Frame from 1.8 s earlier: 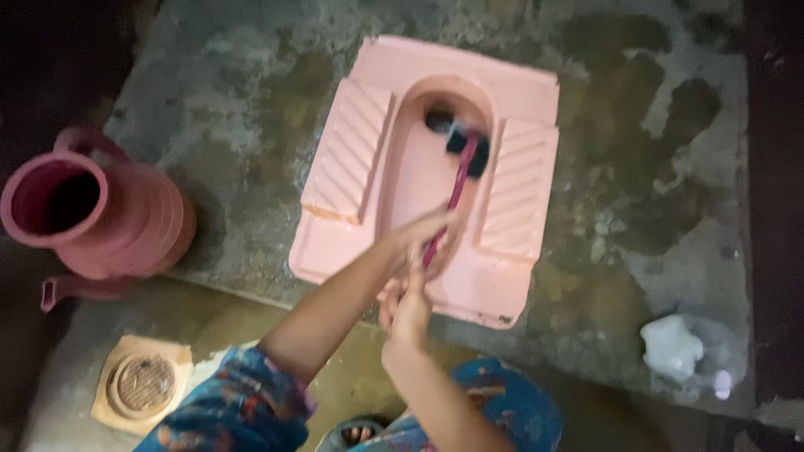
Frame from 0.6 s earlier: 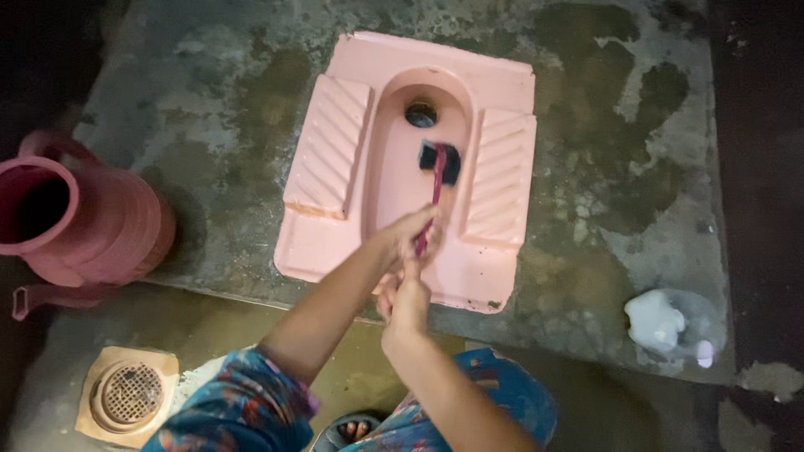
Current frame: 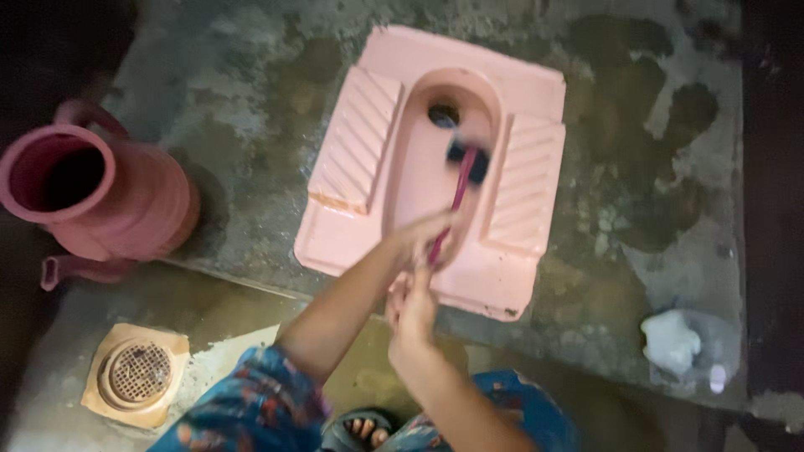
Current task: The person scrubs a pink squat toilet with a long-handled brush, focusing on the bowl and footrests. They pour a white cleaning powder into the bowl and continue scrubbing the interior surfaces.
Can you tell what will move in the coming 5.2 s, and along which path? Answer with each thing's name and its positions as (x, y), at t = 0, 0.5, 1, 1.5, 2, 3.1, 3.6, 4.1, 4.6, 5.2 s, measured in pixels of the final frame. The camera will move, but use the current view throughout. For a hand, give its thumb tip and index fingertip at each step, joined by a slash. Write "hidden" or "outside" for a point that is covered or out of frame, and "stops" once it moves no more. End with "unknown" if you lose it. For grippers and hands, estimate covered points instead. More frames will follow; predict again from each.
magenta long-handled toilet brush: (454, 211) (443, 221) (460, 202) (448, 233) (439, 233) (464, 182) (462, 202) (469, 161) (439, 167) (464, 155)
left hand: (461, 209)/(457, 214) (459, 215)/(449, 225) (470, 216)/(464, 214) (465, 243)/(447, 199) (455, 248)/(440, 197) (477, 195)/(468, 171) (479, 215)/(464, 187) (486, 177)/(461, 146) (463, 181)/(434, 153) (482, 160)/(471, 154)
right hand: (422, 242)/(405, 274) (418, 251)/(405, 280) (432, 256)/(420, 282) (428, 299)/(400, 315) (410, 306)/(381, 326) (450, 235)/(429, 251) (447, 268)/(424, 283) (465, 219)/(443, 233) (462, 226)/(453, 228) (484, 195)/(476, 208)

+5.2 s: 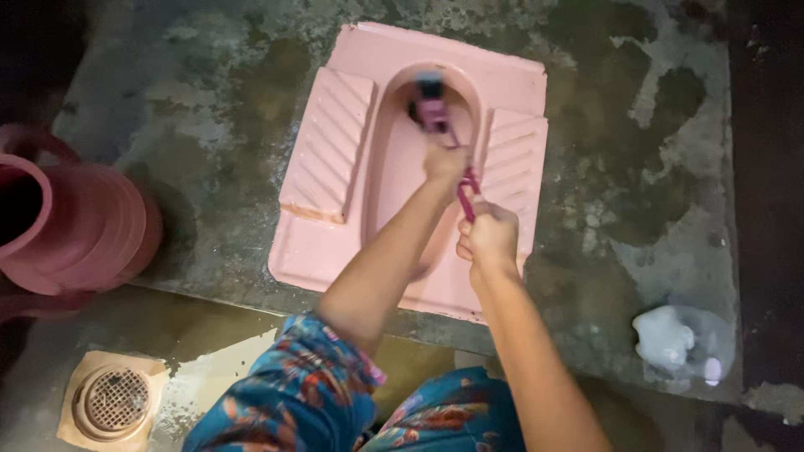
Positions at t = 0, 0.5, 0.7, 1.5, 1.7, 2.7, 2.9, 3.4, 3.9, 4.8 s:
magenta long-handled toilet brush: (450, 148) (452, 129) (450, 138) (453, 175) (440, 156) (423, 173) (416, 219) (410, 175) (410, 306) (414, 223)
left hand: (469, 152)/(457, 146) (462, 143)/(450, 125) (464, 147)/(449, 136) (472, 168)/(458, 170) (450, 155)/(452, 167) (435, 176)/(433, 185) (430, 222)/(432, 232) (417, 163)/(421, 179) (417, 293)/(425, 312) (434, 211)/(443, 217)
right hand: (472, 193)/(464, 207) (463, 186)/(456, 204) (467, 192)/(457, 204) (500, 243)/(499, 233) (482, 245)/(487, 226) (464, 270)/(469, 251) (468, 340)/(469, 308) (440, 277)/(442, 251) outside/(461, 394) (503, 306)/(504, 280)

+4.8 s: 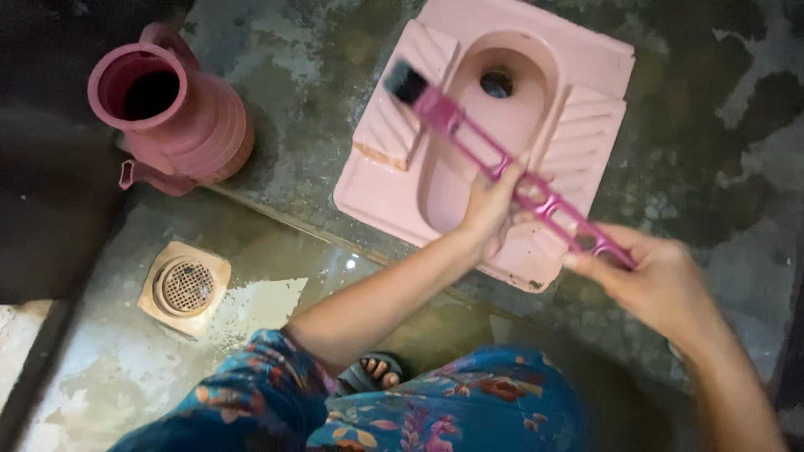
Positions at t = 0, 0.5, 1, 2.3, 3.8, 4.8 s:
magenta long-handled toilet brush: (502, 168) (431, 130) (455, 191) (486, 215) (603, 172) (526, 192)
left hand: (525, 160)/(531, 170) (462, 148)/(460, 151) (487, 206)/(492, 206) (521, 233)/(528, 238) (583, 200)/(581, 206) (516, 200)/(507, 220)
right hand: (578, 262)/(584, 240) (492, 224)/(501, 193) (535, 286)/(537, 249) (573, 321)/(575, 275) (531, 240)/(542, 243) (455, 245)/(453, 247)

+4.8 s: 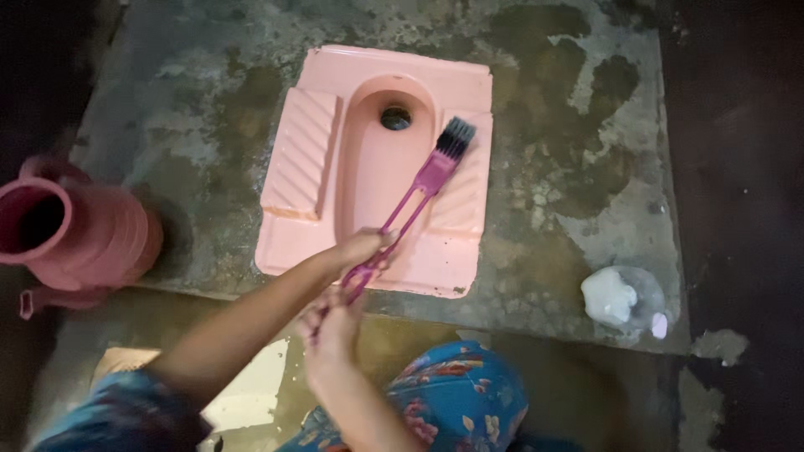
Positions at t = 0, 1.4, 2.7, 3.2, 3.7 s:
magenta long-handled toilet brush: (394, 226) (381, 262) (412, 282) (419, 277) (394, 229)
left hand: (396, 234)/(396, 252) (382, 269)/(371, 289) (397, 299)/(395, 301) (409, 293)/(402, 299) (410, 229)/(410, 248)
right hand: (339, 288)/(336, 291) (301, 314)/(290, 315) (293, 328)/(277, 334) (314, 315)/(307, 317) (351, 281)/(352, 292)

